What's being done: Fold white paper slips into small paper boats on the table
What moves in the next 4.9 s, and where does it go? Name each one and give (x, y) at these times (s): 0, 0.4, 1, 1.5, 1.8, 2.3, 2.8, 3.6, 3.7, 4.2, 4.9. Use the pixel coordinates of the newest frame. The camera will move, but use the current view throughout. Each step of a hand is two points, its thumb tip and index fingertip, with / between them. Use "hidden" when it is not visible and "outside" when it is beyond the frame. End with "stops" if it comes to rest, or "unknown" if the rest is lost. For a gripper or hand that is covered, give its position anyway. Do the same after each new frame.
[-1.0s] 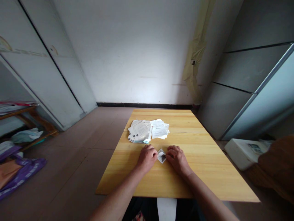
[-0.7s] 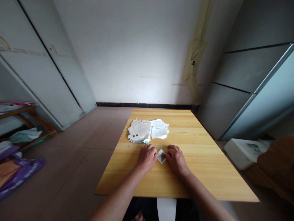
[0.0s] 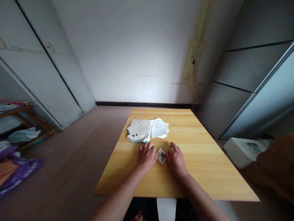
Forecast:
left hand: (156, 152)/(155, 154) (156, 152)/(155, 154) (158, 153)/(157, 153) (159, 152)/(160, 154) (158, 152)/(160, 154) (157, 152)/(159, 154) (152, 155)/(160, 154) (154, 163)/(157, 157) (154, 163)/(157, 157) (159, 155)/(160, 160) (161, 153)/(165, 156)
right hand: (169, 153)/(167, 154) (170, 152)/(166, 152) (169, 152)/(166, 151) (169, 152)/(166, 153) (172, 151)/(168, 152) (162, 158)/(160, 156) (163, 159)/(160, 157) (164, 159)/(160, 158) (164, 159)/(161, 158) (166, 159)/(161, 159) (167, 159)/(163, 157)

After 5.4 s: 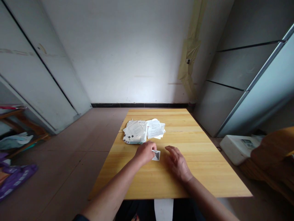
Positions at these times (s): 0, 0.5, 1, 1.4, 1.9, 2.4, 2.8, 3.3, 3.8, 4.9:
folded white printed paper slip: (156, 155) (159, 149) (160, 155) stops
left hand: (152, 153)/(155, 153) (157, 151)/(154, 149) (154, 155)/(158, 158) (154, 158)/(158, 161) (155, 157)/(157, 161) (155, 155)/(155, 158) (158, 153)/(156, 154) stops
right hand: (168, 155)/(164, 148) (159, 154)/(161, 153) (163, 155)/(164, 159) (164, 159)/(163, 160) (166, 157)/(166, 160) (168, 155)/(166, 160) (168, 157)/(167, 160) (167, 156)/(165, 159) (167, 156)/(165, 160) (168, 155)/(166, 155)

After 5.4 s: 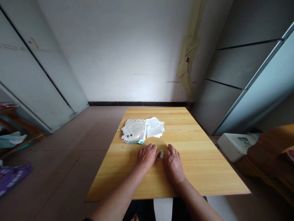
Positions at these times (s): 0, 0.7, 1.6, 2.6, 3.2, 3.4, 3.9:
left hand: (158, 152)/(155, 151) (157, 150)/(156, 151) (156, 165)/(161, 161) (156, 163)/(162, 159) (159, 156)/(159, 155) (156, 157)/(158, 156) (156, 152)/(152, 153)
right hand: (168, 154)/(164, 153) (168, 153)/(165, 152) (168, 154)/(165, 154) (165, 160)/(161, 162) (166, 159)/(163, 162) (168, 160)/(164, 162) (164, 151)/(164, 152)

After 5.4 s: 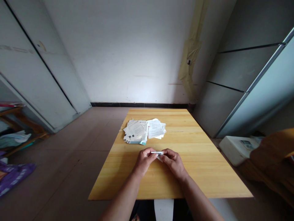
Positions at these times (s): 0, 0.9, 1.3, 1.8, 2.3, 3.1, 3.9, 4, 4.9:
folded white printed paper slip: (158, 154) (159, 158) (160, 150) (160, 138) (156, 141) (158, 141) (157, 142) (158, 142) (161, 149)
left hand: (157, 153)/(155, 156) (157, 151)/(157, 159) (159, 152)/(160, 148) (161, 140)/(162, 136) (159, 143)/(158, 138) (159, 145)/(159, 140) (160, 146)/(158, 142) (160, 147)/(159, 142) (161, 154)/(161, 149)
right hand: (160, 156)/(161, 157) (161, 155)/(162, 158) (162, 150)/(164, 152) (162, 140)/(162, 141) (160, 146)/(158, 143) (160, 145)/(159, 141) (159, 146)/(161, 144) (159, 147)/(160, 142) (163, 155)/(164, 152)

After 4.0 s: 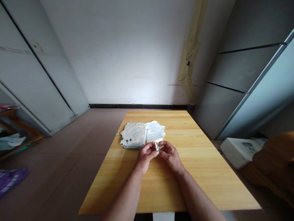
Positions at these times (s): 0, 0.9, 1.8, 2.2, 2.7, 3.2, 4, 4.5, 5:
folded white printed paper slip: (157, 147) (160, 154) (160, 152) (159, 151) (157, 150) (158, 150) (159, 152) (158, 151) (157, 149)
left hand: (158, 152)/(157, 146) (160, 160)/(160, 154) (160, 157)/(156, 156) (160, 155)/(156, 154) (158, 153)/(155, 146) (159, 152)/(156, 146) (161, 153)/(155, 158) (158, 149)/(155, 155) (158, 152)/(157, 154)
right hand: (158, 152)/(159, 146) (162, 161)/(163, 158) (160, 157)/(158, 155) (161, 152)/(161, 157) (159, 151)/(162, 150) (158, 151)/(161, 151) (161, 149)/(163, 152) (161, 150)/(164, 154) (160, 152)/(162, 155)

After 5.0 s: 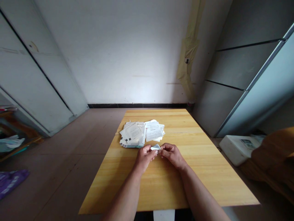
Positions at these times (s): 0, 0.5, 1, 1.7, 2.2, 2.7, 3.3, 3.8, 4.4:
left hand: (157, 151)/(156, 152) (158, 150)/(157, 152) (156, 148)/(154, 153) (159, 150)/(157, 153) (159, 152)/(157, 155) (158, 149)/(158, 151) (157, 149)/(157, 152) (155, 146)/(156, 149) (150, 142)/(149, 144)
right hand: (159, 150)/(161, 153) (160, 148)/(162, 151) (159, 152)/(162, 155) (162, 146)/(163, 149) (161, 147)/(163, 150) (160, 149)/(160, 150) (159, 149)/(161, 151) (160, 148)/(163, 150) (164, 143)/(167, 145)

